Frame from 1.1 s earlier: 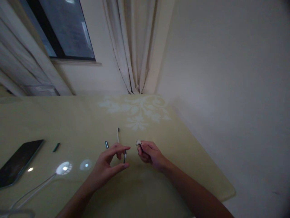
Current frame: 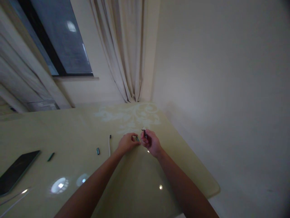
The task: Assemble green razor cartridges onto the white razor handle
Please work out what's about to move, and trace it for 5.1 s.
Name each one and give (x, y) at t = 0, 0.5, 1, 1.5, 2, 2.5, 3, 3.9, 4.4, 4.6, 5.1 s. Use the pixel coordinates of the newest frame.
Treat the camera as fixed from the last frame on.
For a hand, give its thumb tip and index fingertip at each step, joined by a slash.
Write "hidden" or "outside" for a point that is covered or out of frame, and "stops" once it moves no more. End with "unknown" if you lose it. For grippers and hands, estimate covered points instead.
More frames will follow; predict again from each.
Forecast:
white and black razor handle: (146, 136) (143, 141) (143, 137) (143, 140) (144, 140) (143, 139) (131, 149) (132, 151) stops
green razor cartridge: (98, 151) (98, 151) (99, 152) (100, 152) (103, 150) (109, 148) (119, 154) stops
left hand: (139, 140)/(138, 137) (108, 147)/(106, 142) (100, 156)/(99, 152) (102, 155)/(102, 152) (106, 153)/(103, 151) (112, 153)/(110, 146) (121, 162)/(122, 152) (122, 163)/(122, 153) stops
right hand: (146, 129)/(142, 137) (142, 136)/(140, 145) (141, 143)/(137, 136) (141, 145)/(138, 139) (143, 146)/(138, 140) (135, 142)/(135, 142) (122, 153)/(123, 160) (123, 156)/(123, 161) stops

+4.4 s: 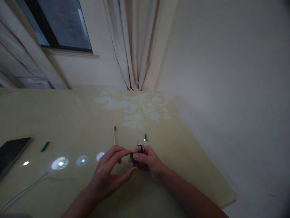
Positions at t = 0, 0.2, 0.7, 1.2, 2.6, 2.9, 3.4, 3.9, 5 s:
white and black razor handle: (141, 149) (142, 149) (144, 151) (143, 170) (134, 158) (134, 158) (133, 160) (135, 158) (133, 160)
green razor cartridge: (133, 160) (133, 160) (133, 159) (134, 163) (128, 156) (127, 157) (127, 161) stops
left hand: (131, 163)/(132, 152) (131, 163)/(132, 152) (132, 165)/(134, 151) (130, 159)/(135, 165) (130, 163)/(133, 147) (130, 165)/(134, 149) (129, 166)/(133, 153) stops
right hand: (132, 155)/(130, 159) (133, 155)/(130, 159) (134, 157)/(131, 157) (132, 174)/(129, 162) (137, 156)/(133, 173) (137, 156)/(132, 172) (136, 158)/(140, 173) (137, 157)/(139, 171) (136, 159)/(141, 172)

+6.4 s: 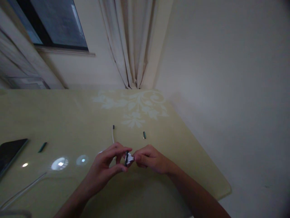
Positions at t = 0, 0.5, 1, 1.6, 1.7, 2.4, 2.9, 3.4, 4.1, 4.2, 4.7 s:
white and black razor handle: (132, 158) (132, 158) (132, 157) (132, 157) (132, 157) (137, 155) (142, 155) (134, 158) (160, 138) (158, 138) (156, 137)
green razor cartridge: (126, 159) (126, 158) (126, 158) (127, 157) (127, 157) (128, 155) (136, 146) (133, 142) (156, 125) stops
left hand: (127, 166)/(131, 150) (127, 164)/(130, 150) (128, 164)/(131, 150) (127, 163)/(130, 151) (127, 163)/(131, 151) (129, 160)/(132, 149) (134, 158)/(132, 142) (139, 158)/(138, 155) (121, 143)/(113, 152) (120, 144)/(113, 152) (117, 145)/(114, 153)
right hand: (135, 157)/(142, 169) (134, 156)/(138, 168) (133, 155)/(140, 168) (134, 154)/(141, 167) (134, 155)/(140, 167) (131, 160)/(133, 165) (142, 147)/(136, 160) (138, 144)/(129, 157) (153, 127)/(155, 130) (153, 128)/(155, 129) (154, 128)/(152, 128)

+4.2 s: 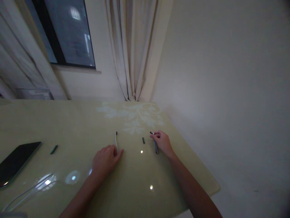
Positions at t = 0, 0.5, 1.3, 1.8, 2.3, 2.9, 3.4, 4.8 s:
green razor cartridge: (144, 140) (144, 140) (144, 140) (142, 141) (137, 148) (135, 155) (131, 153) (130, 153)
white toothbrush: (116, 147) (117, 145) (150, 140) (160, 136) (153, 143) (143, 150) (146, 147) (139, 153)
left hand: (121, 149)/(115, 157) (119, 150)/(115, 158) (151, 147)/(149, 153) (141, 144)/(140, 138) (137, 152)/(136, 146) (132, 162)/(133, 151) (130, 158)/(130, 149) (129, 157)/(128, 149)
right hand: (151, 135)/(152, 136) (152, 135)/(150, 136) (148, 134)/(146, 140) (156, 129)/(153, 134) (145, 139)/(145, 143) (134, 153)/(136, 159) (142, 149)/(136, 147) (139, 155)/(134, 148)

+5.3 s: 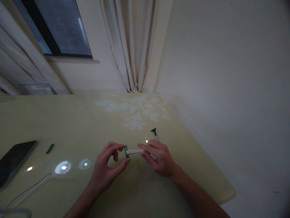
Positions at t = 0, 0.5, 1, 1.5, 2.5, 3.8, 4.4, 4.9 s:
white toothbrush: (143, 151) (138, 155) (141, 152) (143, 150) (144, 149) (142, 151) stops

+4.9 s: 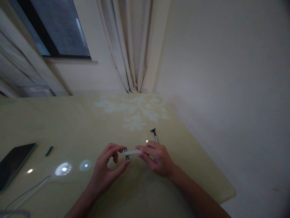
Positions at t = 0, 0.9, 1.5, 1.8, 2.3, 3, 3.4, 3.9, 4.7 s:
white toothbrush: (142, 152) (142, 152) (140, 153) (140, 152) (143, 150) (144, 149) (140, 153) (145, 150) (148, 148)
right hand: (138, 156)/(134, 149) (138, 157)/(135, 149) (139, 156)/(135, 148) (139, 154)/(135, 147) (139, 152)/(136, 145) (141, 151)/(137, 145) (139, 154)/(136, 148) (140, 153)/(136, 147) (142, 151)/(138, 145)

